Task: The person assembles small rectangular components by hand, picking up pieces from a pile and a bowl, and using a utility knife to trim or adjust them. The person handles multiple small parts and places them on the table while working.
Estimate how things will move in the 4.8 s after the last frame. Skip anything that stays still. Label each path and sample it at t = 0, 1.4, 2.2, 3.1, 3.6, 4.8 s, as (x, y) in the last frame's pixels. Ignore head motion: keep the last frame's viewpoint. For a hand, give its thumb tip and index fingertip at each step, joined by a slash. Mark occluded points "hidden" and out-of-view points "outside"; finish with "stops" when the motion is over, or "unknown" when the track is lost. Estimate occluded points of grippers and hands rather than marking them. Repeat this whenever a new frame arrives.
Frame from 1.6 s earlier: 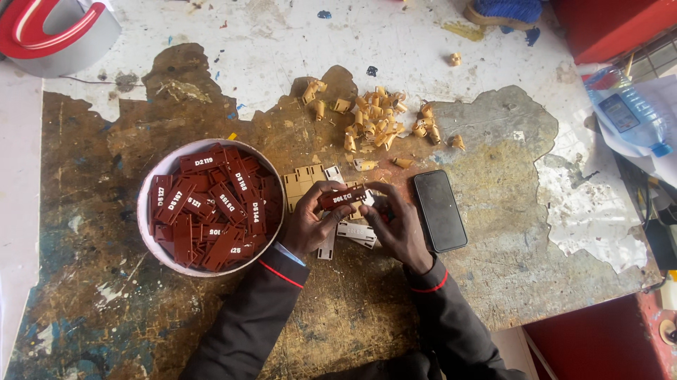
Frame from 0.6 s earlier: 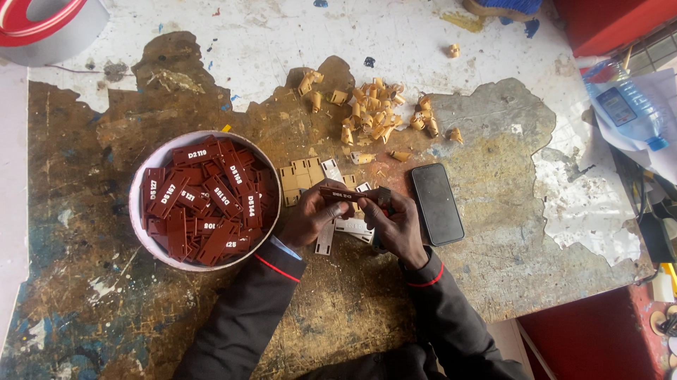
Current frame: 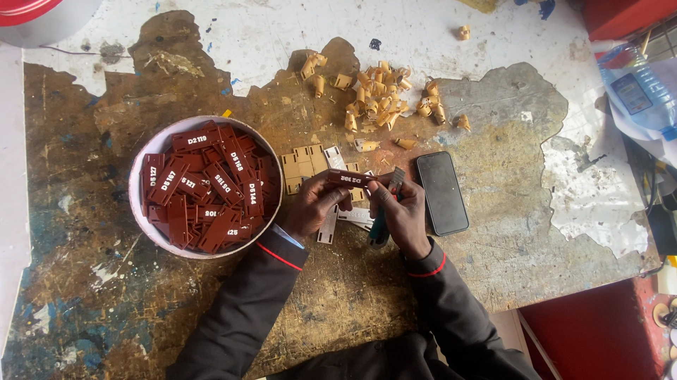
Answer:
maroon numbered tag: (350, 179) (332, 170) (331, 166) (330, 164) (337, 174) (336, 176)
teal and red utility knife: (386, 206) (359, 200) (360, 202) (377, 196) stops
left hand: (349, 191)/(354, 183) (328, 173)/(324, 163) (334, 175)/(326, 160) (339, 179)/(333, 154) (338, 177)/(341, 167) (343, 181)/(341, 171)
right hand: (369, 184)/(367, 187) (347, 205)/(348, 200) (344, 207)/(347, 200) (357, 201)/(361, 198) (350, 206)/(353, 193) (357, 207)/(357, 196)

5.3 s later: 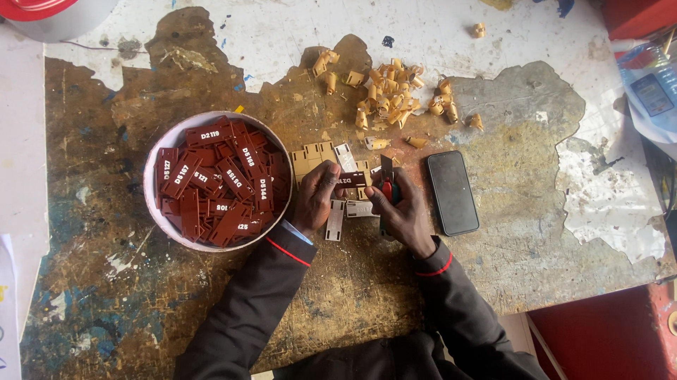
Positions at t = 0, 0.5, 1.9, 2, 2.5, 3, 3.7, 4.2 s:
maroon numbered tag: (346, 180) (365, 193) (363, 180) (365, 178) (361, 178) (358, 178) (349, 182) (350, 172)
teal and red utility knife: (387, 193) (401, 189) (399, 186) (403, 183) (397, 185) (396, 185) (397, 200) (394, 201)
left hand: (336, 166)/(344, 186) (360, 185)/(361, 198) (347, 178)/(361, 167) (342, 175)/(358, 167) (361, 187)/(360, 167) (355, 184)/(358, 169) (352, 187)/(347, 172) (354, 178)/(347, 145)
right hand: (368, 189)/(371, 181) (383, 180)/(389, 170) (378, 181)/(387, 166) (383, 179)/(390, 166) (379, 178)/(386, 167) (378, 179)/(384, 167) (378, 182)/(373, 197) (371, 188)/(369, 203)

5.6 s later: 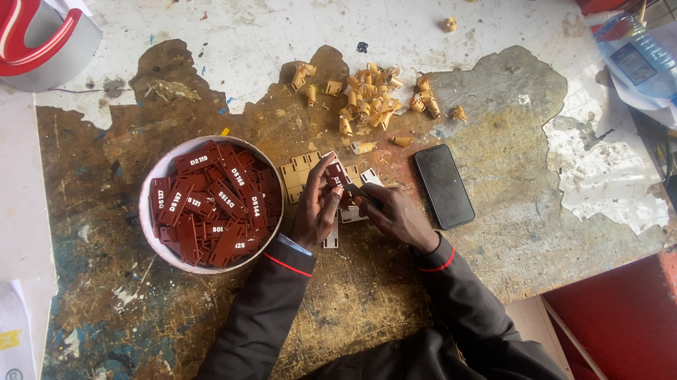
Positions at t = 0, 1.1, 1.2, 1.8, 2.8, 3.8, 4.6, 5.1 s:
teal and red utility knife: (379, 207) (378, 211) (380, 209) (382, 203) (381, 203) (379, 206) (394, 210) (386, 204)
left hand: (336, 188)/(332, 154) (335, 191)/(334, 157) (339, 190)/(335, 155) (339, 191)/(326, 153) (340, 192)/(340, 158) (338, 191)/(340, 161) (350, 193)/(328, 148) (345, 197)/(340, 157)
right hand: (358, 200)/(359, 208) (358, 203)/(361, 211) (360, 201)/(363, 211) (362, 199)/(358, 202) (362, 193)/(366, 204) (358, 199)/(364, 205) (372, 211)/(376, 223) (367, 201)/(371, 207)

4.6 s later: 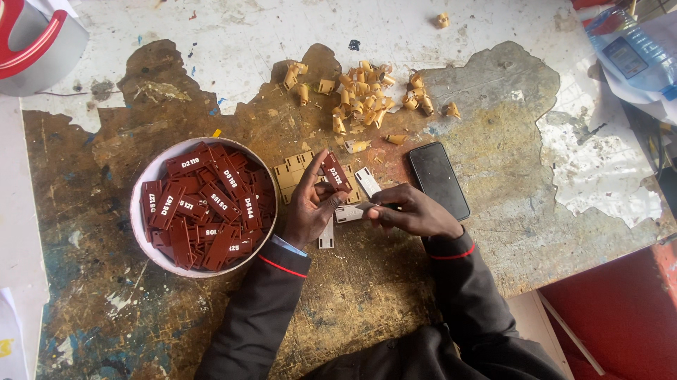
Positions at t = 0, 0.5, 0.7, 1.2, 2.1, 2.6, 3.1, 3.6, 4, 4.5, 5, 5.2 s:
maroon numbered tag: (335, 174) (339, 185) (341, 188) (341, 191) (340, 188) (339, 189) (342, 188) (335, 178) (326, 175) (325, 183) (308, 178) (314, 180)
teal and red utility knife: (389, 209) (381, 203) (381, 205) (378, 209) (378, 208) (377, 207) (378, 207) (377, 204) (376, 203) (374, 200) (370, 206) (373, 201)
left hand: (344, 193)/(321, 148) (340, 197)/(333, 157) (342, 197)/(341, 159) (340, 199)/(349, 162) (340, 201)/(349, 160) (339, 196)/(350, 159) (342, 195)/(348, 159) (340, 197)/(326, 153) (333, 190)/(321, 150) (344, 196)/(325, 156) (326, 181)/(307, 148) (330, 181)/(312, 148)
right hand: (367, 211)/(371, 223) (361, 201)/(366, 207) (359, 201)/(364, 207) (356, 206)/(360, 209) (355, 205)/(362, 210) (356, 203)/(364, 209) (353, 204)/(361, 211) (358, 204)/(360, 209) (356, 199)/(359, 211) (353, 194)/(355, 209) (353, 208)/(358, 210) (354, 202)/(355, 207)

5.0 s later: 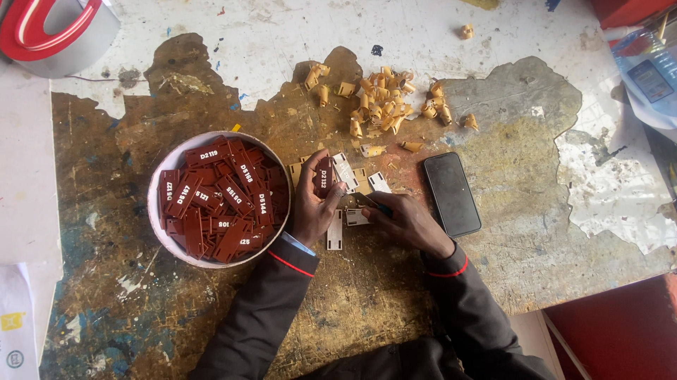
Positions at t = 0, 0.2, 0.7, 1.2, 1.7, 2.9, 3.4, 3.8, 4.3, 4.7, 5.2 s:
maroon numbered tag: (323, 178) (328, 180) (336, 181) (348, 198) (352, 201) (356, 188) (356, 190) (358, 187) (347, 180) (352, 182) (355, 181)
teal and red utility knife: (382, 210) (385, 206) (393, 200) (391, 202) (389, 204) (391, 202) (390, 204) (393, 203) (386, 208) (377, 226) (377, 223)
left hand: (340, 182)/(324, 148) (344, 183)/(329, 148) (346, 182)/(345, 160) (342, 180)/(358, 176) (337, 186)/(348, 176) (356, 193)/(352, 178) (336, 184)/(347, 184) (353, 196)/(348, 177) (344, 189)/(340, 172) (347, 192)/(346, 173) (352, 194)/(348, 174)
right hand: (365, 212)/(369, 213) (366, 205)/(367, 210) (372, 196)/(367, 193) (367, 198)/(371, 194) (371, 198)/(373, 186) (376, 190)/(383, 181) (375, 193)/(382, 180) (377, 191)/(385, 181) (378, 188)/(376, 181) (366, 197)/(355, 210) (367, 194)/(358, 210)

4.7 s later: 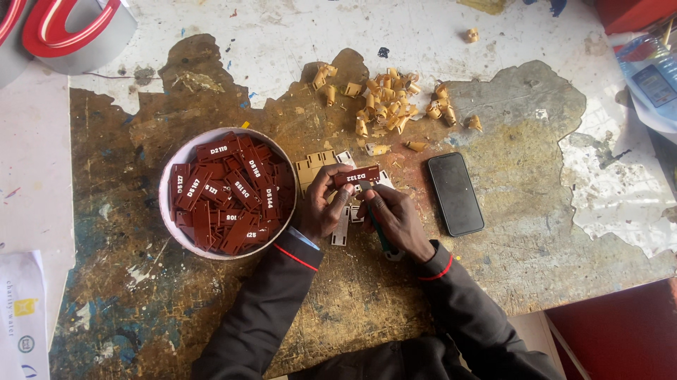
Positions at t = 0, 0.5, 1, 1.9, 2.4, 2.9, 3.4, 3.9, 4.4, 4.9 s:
teal and red utility knife: (380, 220) (380, 217) (381, 217) (382, 217) (381, 218) (380, 217) (381, 221) (382, 217) (384, 208) (390, 207)
right hand: (369, 191)/(358, 204) (371, 188)/(361, 204) (370, 187)/(362, 207) (370, 189)/(362, 205) (369, 190)/(360, 206) (371, 189)/(362, 206) (363, 195)/(361, 215) (371, 188)/(363, 207) (385, 180)/(374, 185) (406, 185)/(392, 185)

